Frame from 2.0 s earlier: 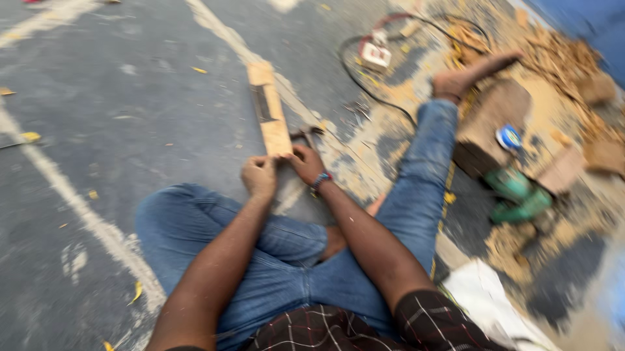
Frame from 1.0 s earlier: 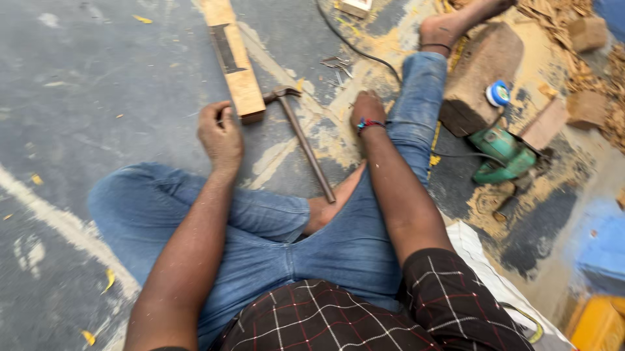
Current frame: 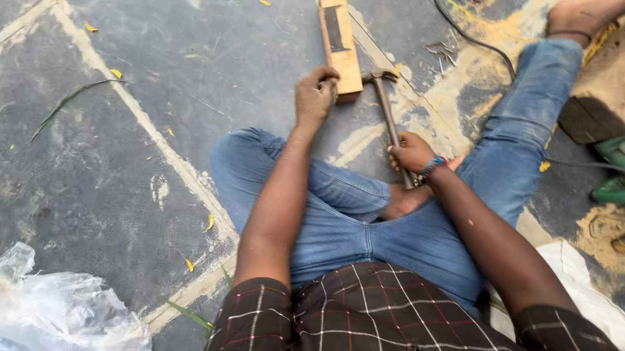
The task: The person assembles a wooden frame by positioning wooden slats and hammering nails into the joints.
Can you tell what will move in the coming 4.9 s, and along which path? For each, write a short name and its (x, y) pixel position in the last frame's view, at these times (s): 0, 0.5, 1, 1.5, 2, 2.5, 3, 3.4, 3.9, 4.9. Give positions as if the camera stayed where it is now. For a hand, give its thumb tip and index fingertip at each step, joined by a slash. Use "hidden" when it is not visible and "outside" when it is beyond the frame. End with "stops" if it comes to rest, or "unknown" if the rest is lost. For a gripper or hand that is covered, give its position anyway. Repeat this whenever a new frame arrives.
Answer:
wooden slat frame: (339, 44) (337, 38) (335, 47) (339, 56) (339, 55) (341, 52) (338, 52) (336, 52) (333, 57) (336, 74)
claw hammer: (391, 125) (401, 84) (400, 80) (424, 74) (435, 71) (436, 74) (420, 85) (405, 90) (393, 98) (360, 107)
small metal nail: (330, 82) (334, 81) (334, 82) (337, 83) (337, 84) (338, 84) (337, 86) (336, 85) (335, 88) (329, 97)
left hand: (330, 78)/(334, 76) (337, 78)/(335, 73) (336, 86)/(330, 72) (335, 85)/(329, 78) (334, 88)/(330, 79) (335, 86)/(329, 82) (333, 91)/(330, 78) (334, 89)/(329, 78) (332, 89)/(327, 78) (333, 84)/(326, 94)
right hand: (384, 145)/(384, 146) (390, 149)/(388, 143) (390, 153)/(394, 141) (393, 151)/(397, 140) (394, 150)/(399, 138) (394, 150)/(399, 139) (395, 153)/(401, 141) (394, 158)/(400, 144) (396, 158)/(399, 147) (358, 114)/(361, 98)

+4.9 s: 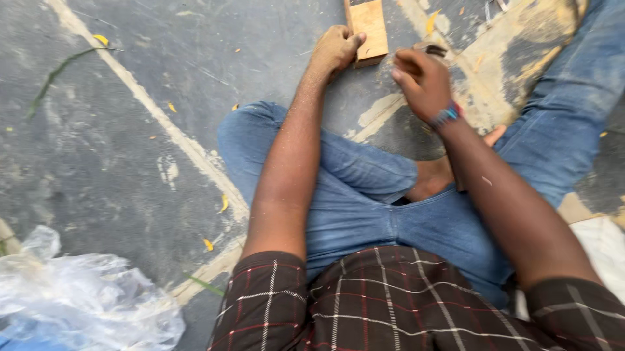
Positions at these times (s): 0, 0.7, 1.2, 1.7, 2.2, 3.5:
wooden slat frame: (366, 24) (358, 17) (359, 30) (360, 30) (357, 7) (357, 9)
claw hammer: (444, 112) (444, 112) (444, 112) (395, 127) (406, 89) (410, 98)
left hand: (361, 36)/(351, 48) (362, 28)/(348, 41) (358, 27)/(346, 41) (357, 23)/(347, 39) (358, 10)/(351, 32) (353, 8)/(349, 21)
right hand: (393, 74)/(396, 54) (368, 68)/(373, 51) (368, 67)/(371, 55) (395, 86)/(407, 60) (431, 142)/(439, 113) (422, 135)/(424, 118)

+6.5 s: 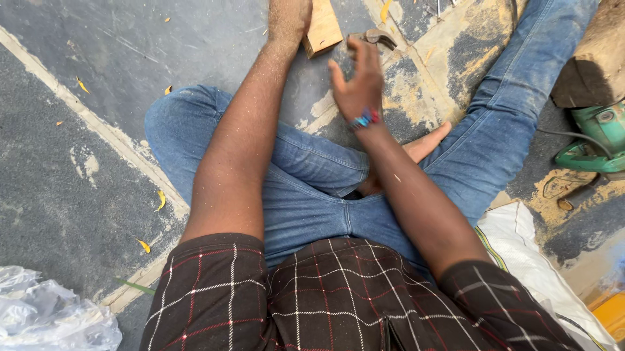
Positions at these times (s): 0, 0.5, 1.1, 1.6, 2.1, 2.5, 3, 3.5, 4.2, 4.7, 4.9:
wooden slat frame: hidden (322, 4) outside outside outside outside outside outside outside stops
claw hammer: (376, 98) (392, 77) (482, 81) (544, 90) (447, 70) (431, 74) (363, 75) (362, 76) (360, 70) (371, 64) (416, 84)
right hand: (332, 63)/(350, 40) (386, 123)/(388, 104) (422, 150)/(454, 121) (448, 144)/(482, 115) (411, 124)/(432, 98) (407, 128)/(431, 96) (380, 117)/(386, 85) (381, 121)/(386, 91) (380, 117)/(387, 84) (383, 112)/(391, 81) (398, 127)/(422, 100)

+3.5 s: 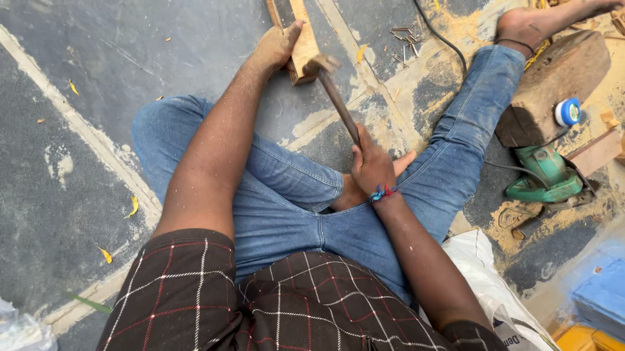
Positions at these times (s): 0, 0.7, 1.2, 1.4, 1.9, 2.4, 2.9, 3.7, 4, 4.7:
wooden slat frame: (294, 31) (293, 25) (292, 24) (293, 23) (287, 7) (301, 27) (301, 27) (301, 27) (301, 27) (302, 21)
claw hammer: (340, 107) (338, 102) (347, 98) (385, 115) (355, 107) (385, 111) (382, 125) (369, 127) (367, 130) (370, 119)
left hand: (299, 24)/(293, 43) (299, 21)/(296, 40) (298, 20)/(300, 38) (300, 20)/(301, 39) (299, 20)/(298, 30) (292, 33)/(267, 21) (259, 119)/(247, 108) (268, 110)/(269, 99) (271, 103)/(273, 98) (307, 59)/(307, 46)
right hand: (356, 146)/(360, 120) (356, 142)/(361, 114) (358, 138)/(365, 112) (370, 150)/(390, 128) (354, 146)/(363, 123) (379, 140)/(387, 124) (381, 141)/(378, 133) (366, 148)/(367, 137) (362, 146)/(369, 143) (321, 80)/(324, 66)

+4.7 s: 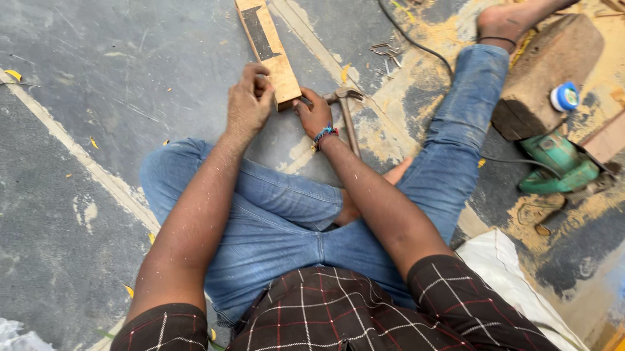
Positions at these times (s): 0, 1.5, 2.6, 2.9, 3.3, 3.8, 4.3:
claw hammer: (350, 132) (343, 130) (326, 103) (324, 107) (319, 114) (321, 108) (318, 117)
right hand: (294, 102)/(296, 88) (340, 152)/(336, 142) (344, 155)/(348, 138) (344, 156)/(348, 138) (340, 155)/(345, 140) stops

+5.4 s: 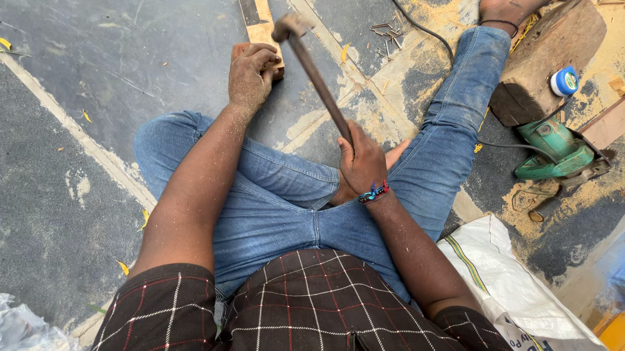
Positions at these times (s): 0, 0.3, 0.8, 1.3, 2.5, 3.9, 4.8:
wooden slat frame: (259, 25) (258, 20) (257, 26) (260, 33) (280, 72) (263, 23) (286, 41)
claw hammer: (322, 90) (330, 81) (332, 97) (334, 122) (328, 111) (323, 126) (318, 108)
left hand: (272, 70)/(275, 62) (274, 71)/(277, 62) (274, 74)/(273, 62) (273, 73)/(255, 48) (307, 41)/(293, 39) outside outside
right hand: (340, 138)/(347, 121) (347, 135)/(354, 116) (347, 142)/(349, 131) (340, 154)/(338, 151) (290, 83)/(284, 77) (319, 126)/(319, 116) (325, 140)/(335, 112)

